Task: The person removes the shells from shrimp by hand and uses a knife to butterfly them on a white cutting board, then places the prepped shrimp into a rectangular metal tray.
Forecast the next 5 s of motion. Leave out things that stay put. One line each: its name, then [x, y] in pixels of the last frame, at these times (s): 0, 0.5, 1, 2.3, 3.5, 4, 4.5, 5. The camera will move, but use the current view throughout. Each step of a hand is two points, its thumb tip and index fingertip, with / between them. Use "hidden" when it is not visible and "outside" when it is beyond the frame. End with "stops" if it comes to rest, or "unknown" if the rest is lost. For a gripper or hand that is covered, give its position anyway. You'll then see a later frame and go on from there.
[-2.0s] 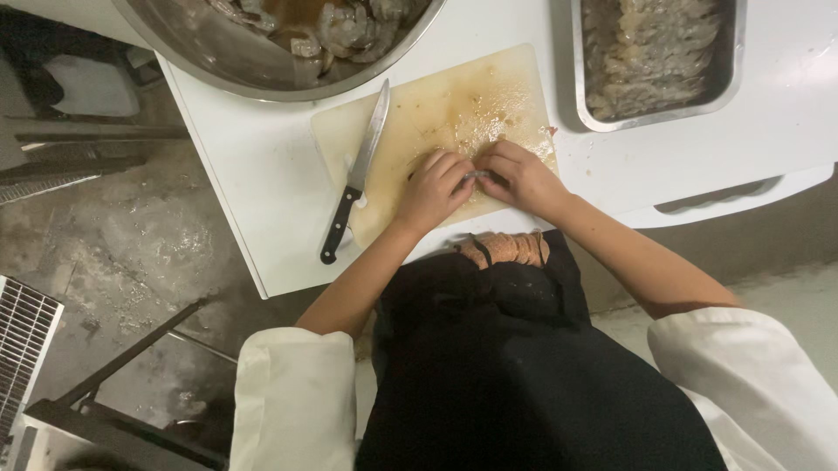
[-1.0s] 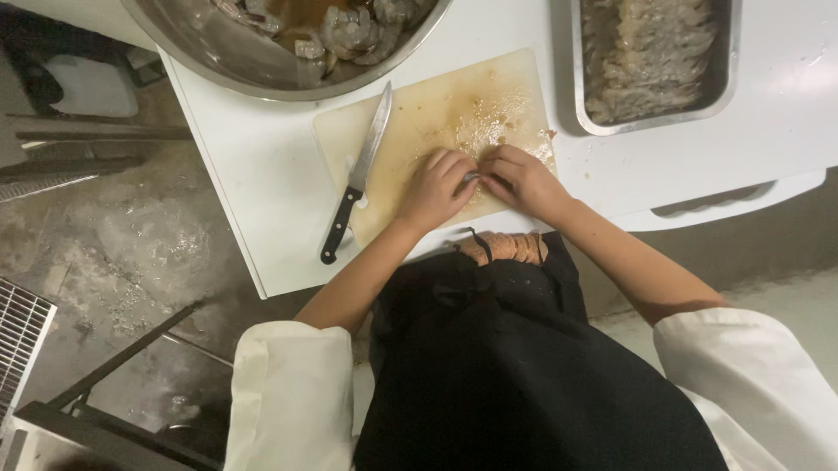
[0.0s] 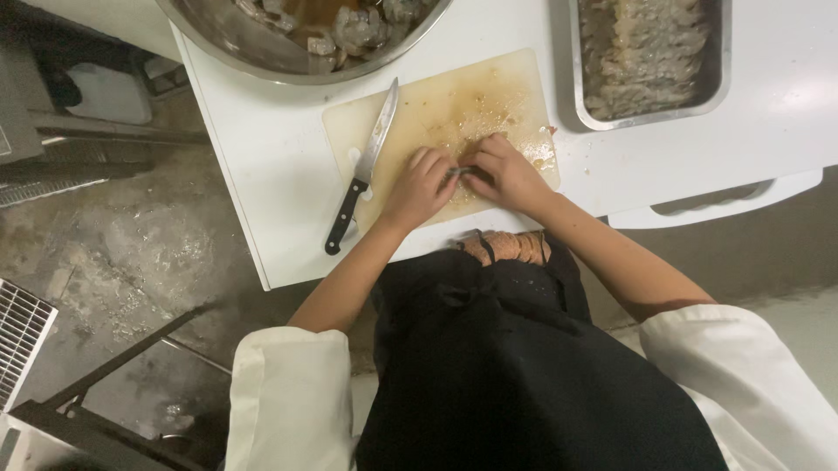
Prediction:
straightened raw shrimp: [460, 170] [454, 170] [446, 170] [449, 169] [472, 170] [459, 171] [472, 162] [628, 73]
left hand: [456, 178]/[452, 167] [451, 179]/[448, 166] [441, 174]/[438, 168] [447, 174]/[445, 167] [480, 175]/[478, 164] [441, 180]/[439, 148] [462, 180]/[450, 144] [588, 91]/[592, 67]
right hand: [463, 181]/[463, 167] [460, 179]/[459, 166] [450, 177]/[449, 168] [452, 175]/[453, 166] [488, 178]/[491, 165] [489, 179]/[492, 161] [471, 174]/[473, 163] [669, 74]/[672, 68]

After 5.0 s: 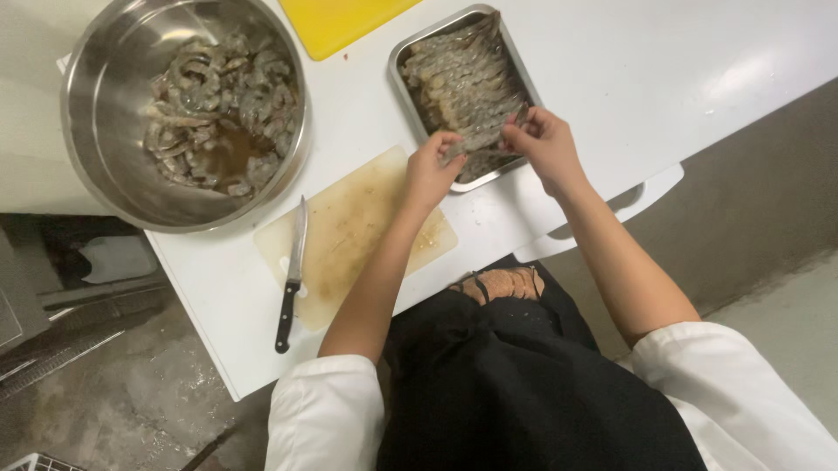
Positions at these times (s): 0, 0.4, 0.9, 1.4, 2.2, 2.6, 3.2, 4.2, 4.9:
black-handled knife: [293, 275] [293, 275] [285, 272] [311, 251] [333, 222] [332, 215] [346, 225] [382, 227] [435, 217]
straightened raw shrimp: [482, 137] [464, 131] hidden hidden hidden hidden hidden hidden hidden
left hand: [462, 159]/[457, 141] [419, 166]/[413, 147] [175, 147]/[172, 137] [219, 122]/[180, 88] [283, 173]/[263, 128] [276, 144]/[275, 134] [230, 122]/[230, 116] [302, 255]/[285, 244] [323, 214]/[313, 204]
right hand: [508, 130]/[509, 125] [485, 134]/[486, 114] [313, 300]/[293, 287] [319, 274]/[322, 262] [362, 255]/[354, 222] [362, 252]/[355, 219] [386, 242]/[377, 217] [424, 246]/[410, 226] [472, 242]/[461, 217]

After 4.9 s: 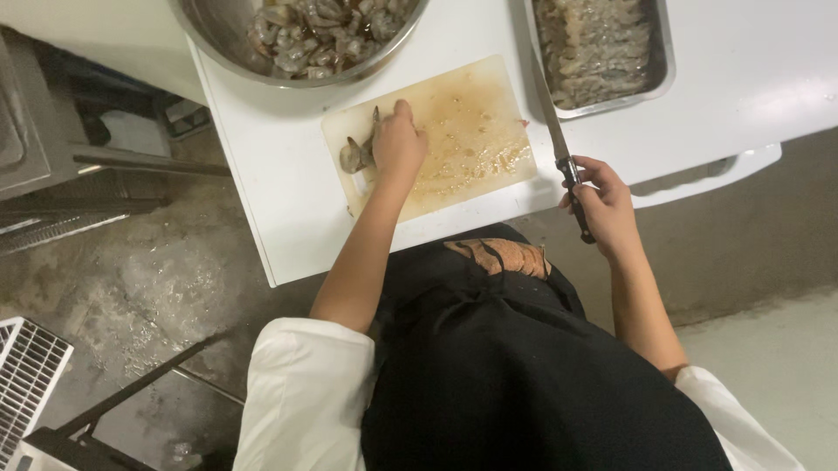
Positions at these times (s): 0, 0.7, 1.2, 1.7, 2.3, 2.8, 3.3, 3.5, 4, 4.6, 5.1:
black-handled knife: [559, 150] [517, 177] [504, 146] [480, 150] [474, 149] [521, 155] [510, 147] [506, 164] [509, 168] [496, 162] [485, 148]
raw tail-on shrimp: hidden [464, 130] [464, 125] [469, 118] [464, 104] [484, 58] stops
raw tail-on shrimp: hidden [385, 154] [385, 154] [385, 154] [385, 154] [401, 152] [425, 142] [438, 134] [448, 132] [444, 131] [440, 133]
left hand: [415, 129]/[408, 115] [461, 147]/[455, 139] [458, 149]/[454, 139] [455, 150]/[452, 145] [452, 144]/[450, 139] [410, 166]/[397, 152] [428, 143]/[406, 143] [435, 138]/[419, 134] [441, 147]/[438, 135] [434, 151]/[434, 140] [430, 150]/[433, 139]
right hand: [578, 188]/[572, 160] [535, 211]/[521, 174] [521, 180]/[510, 142] [503, 173]/[487, 140] [498, 175]/[481, 139] [539, 187]/[536, 149] [526, 182]/[520, 147] [521, 194]/[513, 159] [535, 197]/[517, 163] [526, 193]/[508, 157] [507, 178]/[491, 142]

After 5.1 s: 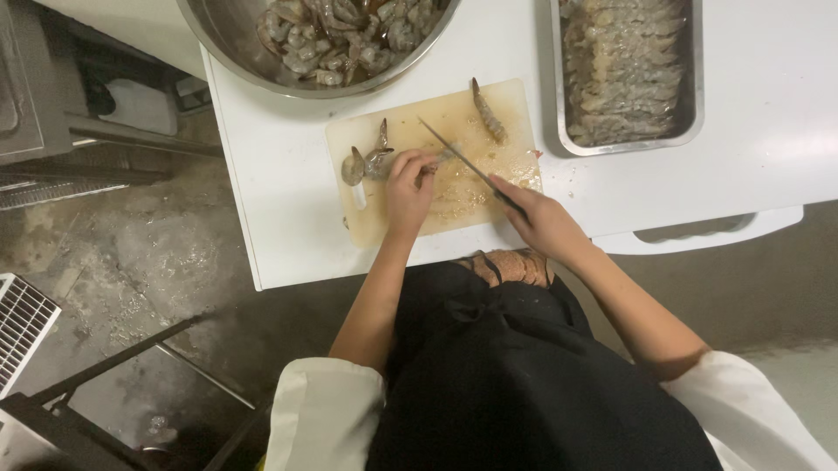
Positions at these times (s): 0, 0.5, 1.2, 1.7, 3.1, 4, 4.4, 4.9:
black-handled knife: [484, 179] [483, 171] [514, 178] [509, 200] [491, 194] [514, 191] [508, 190] [494, 197]
raw tail-on shrimp: [440, 158] [448, 165] [486, 125] stops
raw tail-on shrimp: [378, 164] [378, 164] [383, 152] [441, 155] [454, 155] [477, 135] stops
raw tail-on shrimp: [382, 140] [382, 140] [382, 140] [382, 140] [382, 140] [436, 141] [439, 159] [439, 161]
left hand: [430, 169]/[433, 159] [457, 165]/[450, 156] [390, 152]/[380, 144] [446, 165]/[437, 150] [443, 162]/[441, 150] [434, 153]/[429, 145] [444, 162]/[437, 148] [444, 161]/[440, 155]
right hand: [503, 212]/[492, 174] [503, 204]/[494, 165] [528, 210]/[526, 176] [530, 236]/[519, 199] [513, 228]/[500, 191] [526, 225]/[519, 188] [526, 230]/[522, 189] [516, 234]/[504, 194]

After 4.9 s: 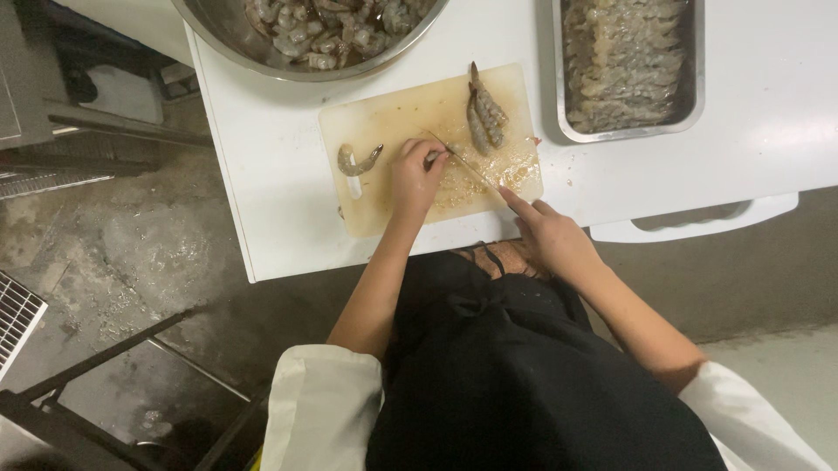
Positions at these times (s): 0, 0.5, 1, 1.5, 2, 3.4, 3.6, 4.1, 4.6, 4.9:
black-handled knife: [495, 191] [491, 192] [485, 189] [526, 139] [507, 168] [522, 206] [521, 204] [487, 172] [480, 175] [491, 188]
raw tail-on shrimp: [440, 154] [442, 154] [442, 151] [473, 130] [477, 118] stops
raw tail-on shrimp: [355, 164] [355, 164] [355, 164] [355, 164] [364, 165] [453, 165] [451, 163] [455, 167] [454, 161] [451, 156]
left hand: [445, 154]/[440, 148] [438, 159]/[434, 150] [431, 160]/[429, 150] [470, 140]/[461, 120] [385, 167]/[378, 159] [447, 166]/[449, 154] [452, 169]/[451, 154] [444, 171]/[451, 158] [438, 174]/[446, 162] [435, 171]/[437, 158]
right hand: [517, 228]/[505, 188] [512, 227]/[498, 186] [505, 222]/[491, 182] [539, 183]/[536, 140] [524, 210]/[520, 168] [546, 245]/[530, 204] [546, 244]/[530, 204] [510, 202]/[496, 165] [501, 203]/[485, 167] [514, 222]/[499, 184]

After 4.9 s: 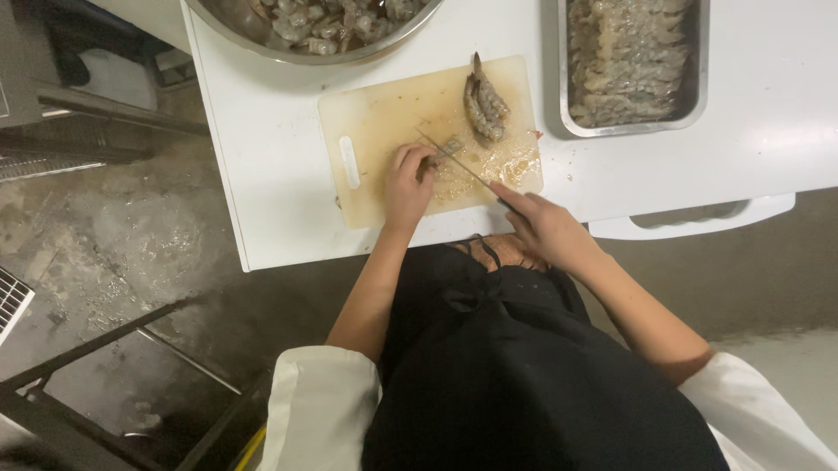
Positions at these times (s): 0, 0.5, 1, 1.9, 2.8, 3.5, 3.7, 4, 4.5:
black-handled knife: [484, 184] [489, 147] [592, 156] [502, 173] [496, 201] [470, 179] [474, 174] [479, 193] [571, 160]
raw tail-on shrimp: [445, 152] [443, 139] [492, 109] hidden hidden hidden hidden hidden hidden
raw tail-on shrimp: hidden hidden hidden [416, 136] [437, 163] [433, 162] [433, 161] [435, 153] [479, 103]
left hand: [429, 167]/[432, 154] [450, 149]/[441, 133] outside [411, 134]/[412, 123] [427, 166]/[429, 159] [422, 170]/[429, 159] [424, 172]/[427, 160] [421, 169]/[424, 161] [487, 80]/[476, 51]
right hand: [507, 219]/[493, 181] [508, 188]/[503, 142] [592, 193]/[603, 154] [522, 216]/[520, 177] [517, 239]/[504, 198] [495, 209]/[479, 175] [491, 206]/[481, 168] [498, 228]/[486, 189] [575, 188]/[578, 149]

